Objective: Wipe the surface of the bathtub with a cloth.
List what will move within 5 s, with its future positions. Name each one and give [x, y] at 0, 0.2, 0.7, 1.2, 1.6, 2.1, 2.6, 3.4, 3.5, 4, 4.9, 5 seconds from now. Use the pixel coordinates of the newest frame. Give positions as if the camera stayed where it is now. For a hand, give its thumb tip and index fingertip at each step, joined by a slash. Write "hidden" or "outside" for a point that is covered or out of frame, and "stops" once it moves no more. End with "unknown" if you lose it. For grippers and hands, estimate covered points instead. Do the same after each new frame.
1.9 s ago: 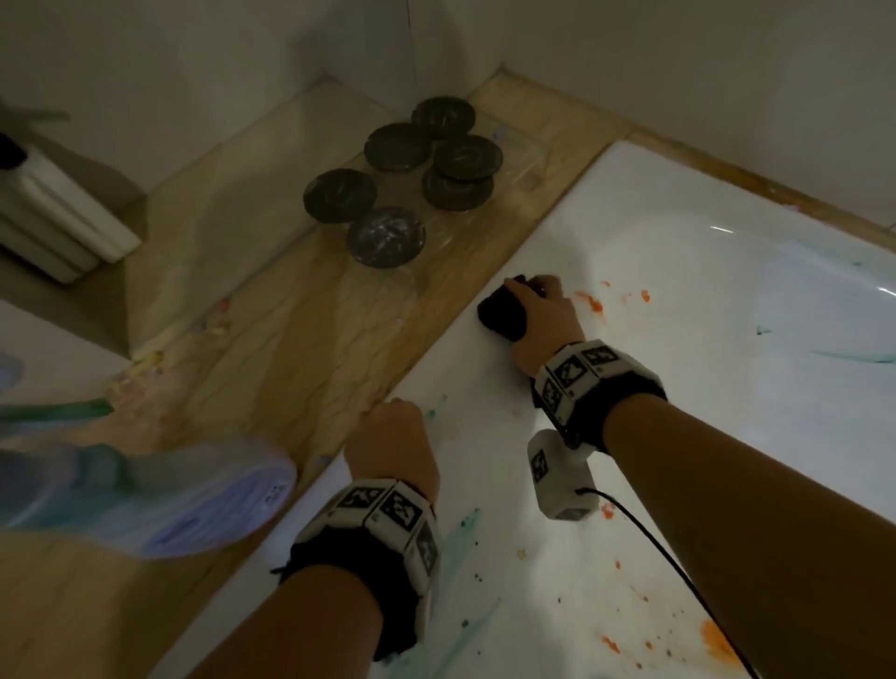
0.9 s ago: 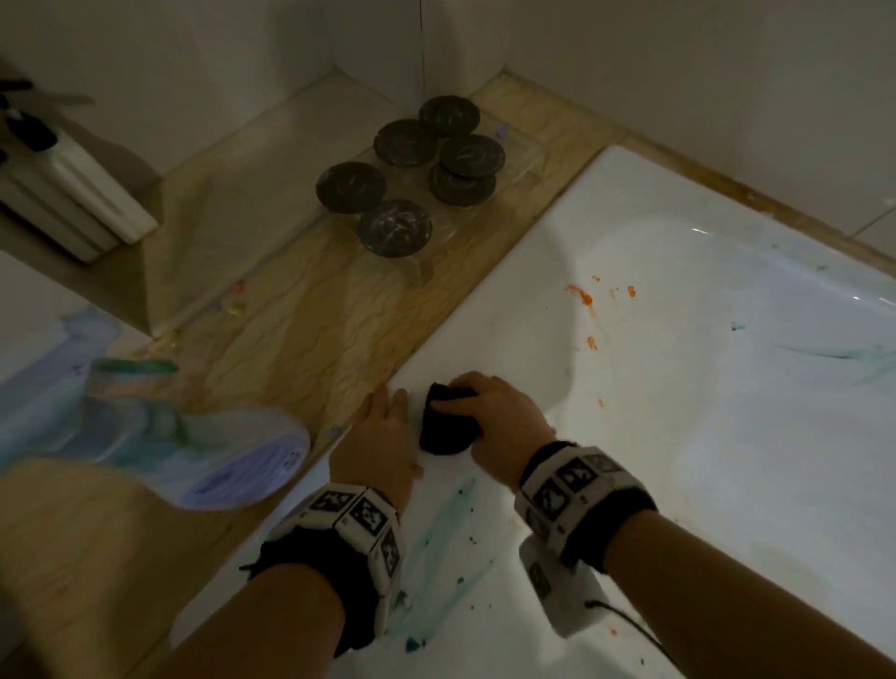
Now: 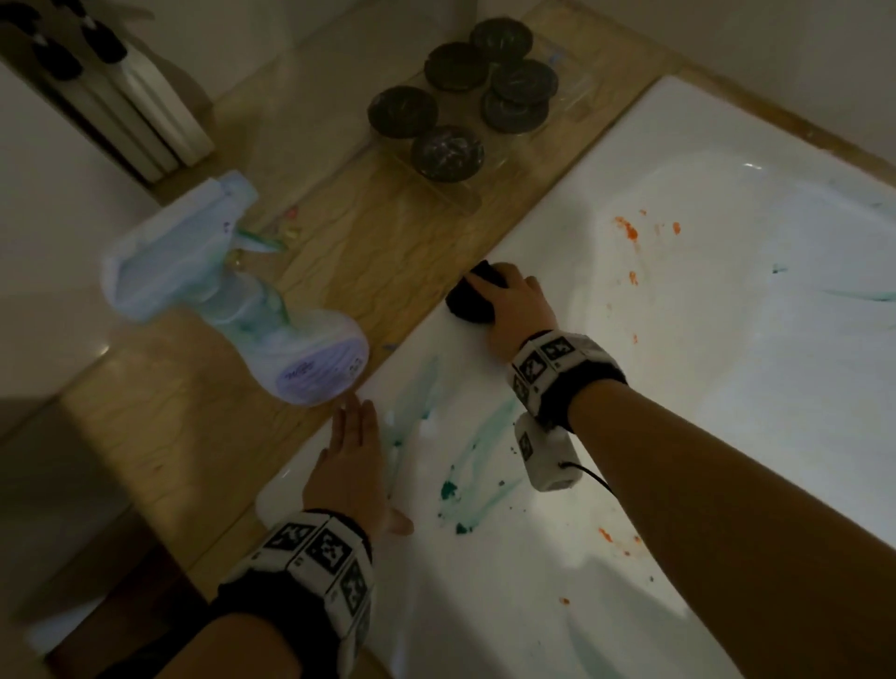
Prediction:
black cloth: [473, 295] [440, 376] [448, 310] [434, 357] [404, 443] [312, 533] [326, 487] [380, 447] [406, 421] [492, 437] [433, 551] [442, 533]
left hand: [418, 520]/[361, 396] [383, 527]/[359, 393] [376, 530]/[357, 397] [374, 532]/[356, 398] [375, 527]/[349, 408] [289, 485]/[306, 421] [321, 544]/[286, 448] [367, 558]/[335, 439] [358, 560]/[333, 442] [392, 581]/[348, 451] [431, 614]/[384, 464] [431, 613]/[384, 463]
right hand: [492, 317]/[465, 270] [467, 377]/[414, 351] [472, 332]/[437, 285] [433, 366]/[421, 336] [438, 448]/[382, 438] [333, 548]/[310, 496] [335, 497]/[325, 449] [391, 481]/[370, 417] [408, 446]/[404, 389] [480, 427]/[471, 380] [450, 552]/[436, 517] [462, 533]/[446, 502]

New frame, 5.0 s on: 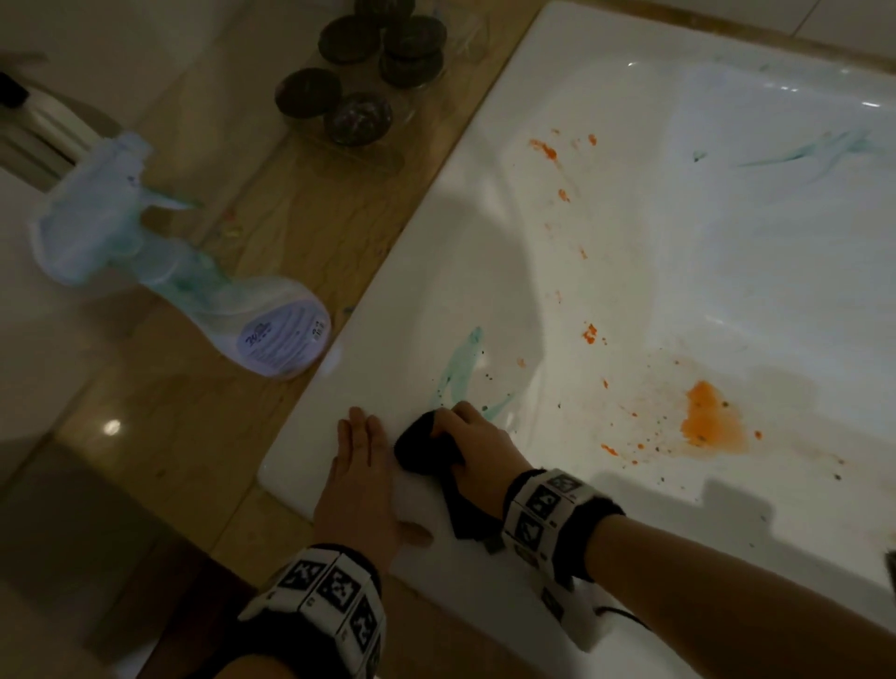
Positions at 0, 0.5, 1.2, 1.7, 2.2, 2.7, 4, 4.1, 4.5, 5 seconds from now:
black cloth: [433, 456] [441, 437] [502, 369] [595, 258] [667, 140] [651, 76] [628, 90] [582, 94] [598, 96] [567, 189]
left hand: [439, 527]/[365, 410] [425, 503]/[368, 400] [421, 493]/[375, 398] [426, 254]/[428, 239] [525, 157]/[521, 104] [520, 189]/[517, 100] [525, 188]/[522, 94] [525, 189]/[523, 95] [523, 189]/[523, 94] [495, 209]/[513, 116]
right hand: [450, 451]/[430, 429] [431, 438]/[438, 405] [499, 354]/[509, 337] [591, 252]/[615, 213] [674, 139]/[686, 116] [643, 91]/[667, 63] [628, 77]/[642, 57] [587, 90]/[595, 69] [604, 81]/[598, 58] [563, 182]/[552, 169]

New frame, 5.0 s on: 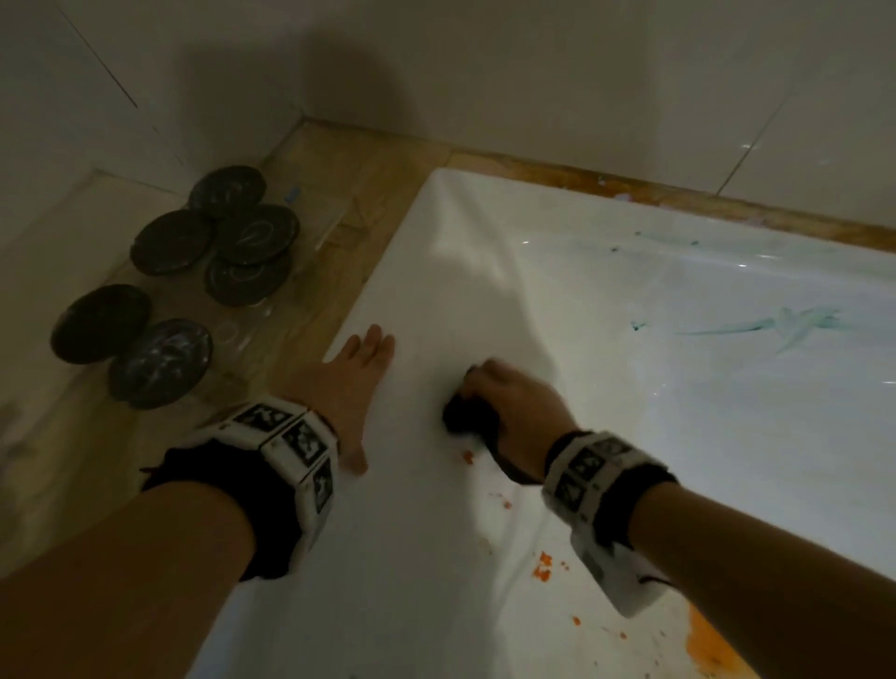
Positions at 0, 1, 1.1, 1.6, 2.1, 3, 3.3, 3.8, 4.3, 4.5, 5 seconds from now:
black cloth: [473, 419] [438, 382] [449, 449] [496, 378] [519, 363] [371, 552] outside [394, 651] outside outside outside
left hand: [370, 468]/[389, 328] [357, 488]/[378, 346] [355, 492]/[377, 345] [361, 488]/[381, 343] [360, 491]/[380, 344] outside/[274, 556] outside/[254, 607] outside/[266, 595] outside/[270, 590] outside/[265, 596] outside/[276, 587]
right hand: [466, 411]/[451, 389] [430, 370]/[430, 345] [441, 435]/[428, 415] [485, 361]/[485, 341] [515, 335]/[509, 312] [390, 585]/[367, 532] outside [400, 611]/[392, 564] outside [449, 658]/[430, 621] outside/[350, 671]

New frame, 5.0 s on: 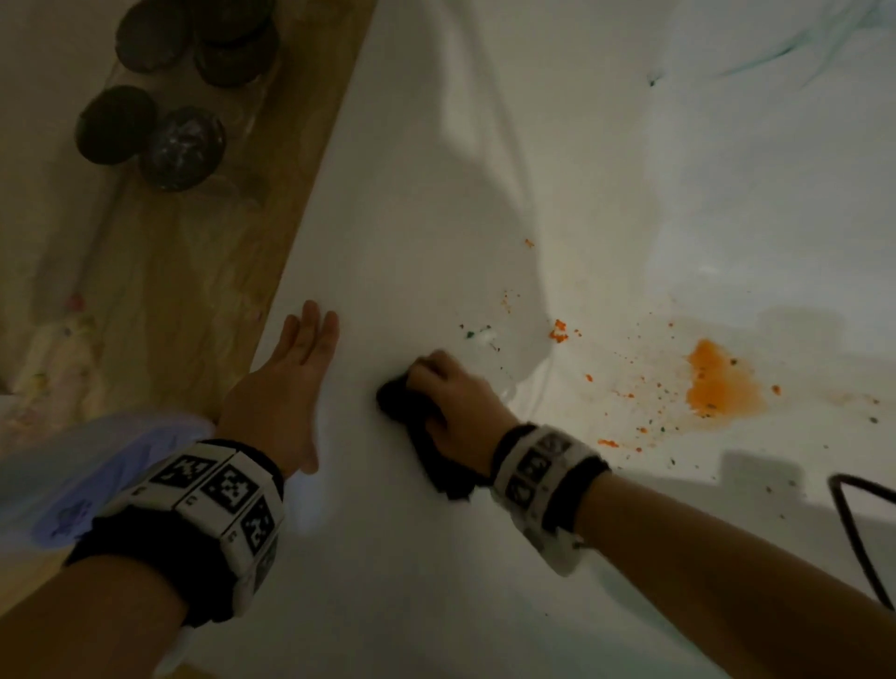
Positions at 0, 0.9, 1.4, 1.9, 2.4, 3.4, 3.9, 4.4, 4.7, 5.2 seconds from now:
black cloth: [417, 424] [463, 313] [766, 127] [881, 7] outside outside [588, 7] [640, 36] [775, 85] [637, 92]
left hand: [326, 471]/[327, 302] [432, 207]/[458, 120] [464, 197]/[464, 80] [465, 196]/[465, 70] [542, 15]/outside [520, 29]/outside [526, 39]/outside [529, 34]/outside [534, 47]/outside [528, 101]/outside
right hand: [423, 404]/[399, 377] [480, 287]/[465, 268] [812, 113]/[836, 96] [877, 29]/outside outside outside [592, 44]/outside [632, 49]/[630, 1] [823, 55]/[857, 26] [617, 120]/[638, 63]

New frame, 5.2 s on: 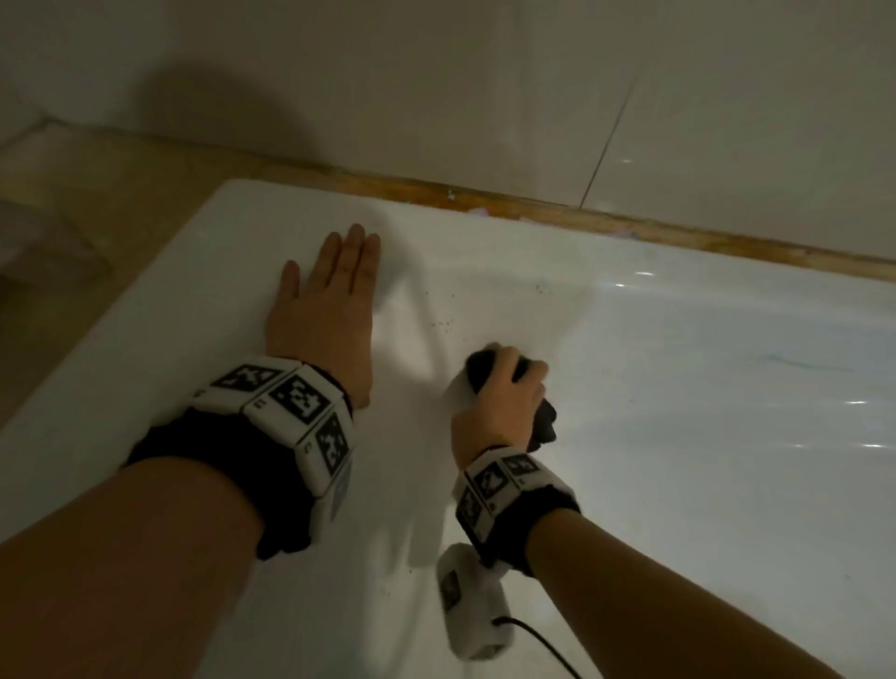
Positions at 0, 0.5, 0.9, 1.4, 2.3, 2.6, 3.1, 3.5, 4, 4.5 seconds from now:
black cloth: [501, 381] [526, 322] [430, 435] [412, 606] [497, 423] outside outside [418, 567] outside [498, 458]
left hand: [364, 399]/[366, 238] [358, 391]/[364, 236] [364, 389]/[366, 237] [298, 471]/[341, 309] [316, 507]/[348, 372] [312, 529]/[354, 383] [247, 620]/[287, 446] outside/[275, 500] outside/[268, 522] outside/[283, 511]
right hand: [483, 410]/[498, 351] [533, 320]/[553, 282] [434, 419]/[405, 392] [423, 583]/[381, 558] [505, 419]/[508, 377] outside/[383, 636] [322, 601]/[294, 554] [434, 520]/[429, 485] [383, 619]/[370, 576] [504, 455]/[514, 419]

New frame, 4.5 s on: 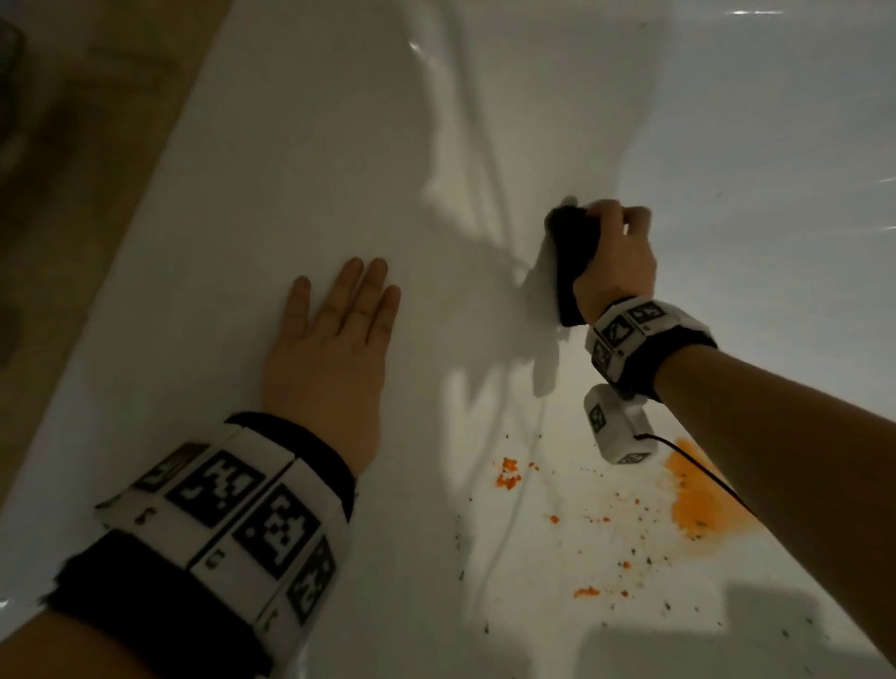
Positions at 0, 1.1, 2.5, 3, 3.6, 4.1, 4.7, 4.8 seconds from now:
black cloth: [570, 259] [504, 362] [525, 479] [490, 548] outside [544, 584] outside [572, 678]
left hand: [342, 416]/[383, 276] [339, 412]/[391, 275] [343, 576]/[399, 378] [324, 585]/[401, 446] [323, 591]/[404, 441] [383, 636]/[427, 482] [391, 619]/[441, 479] [392, 621]/[444, 479]
right hand: [577, 254]/[588, 219] [495, 367]/[478, 337] [544, 444]/[529, 418] [502, 495]/[486, 474] outside [552, 543]/[528, 525] outside [565, 650]/[553, 626]

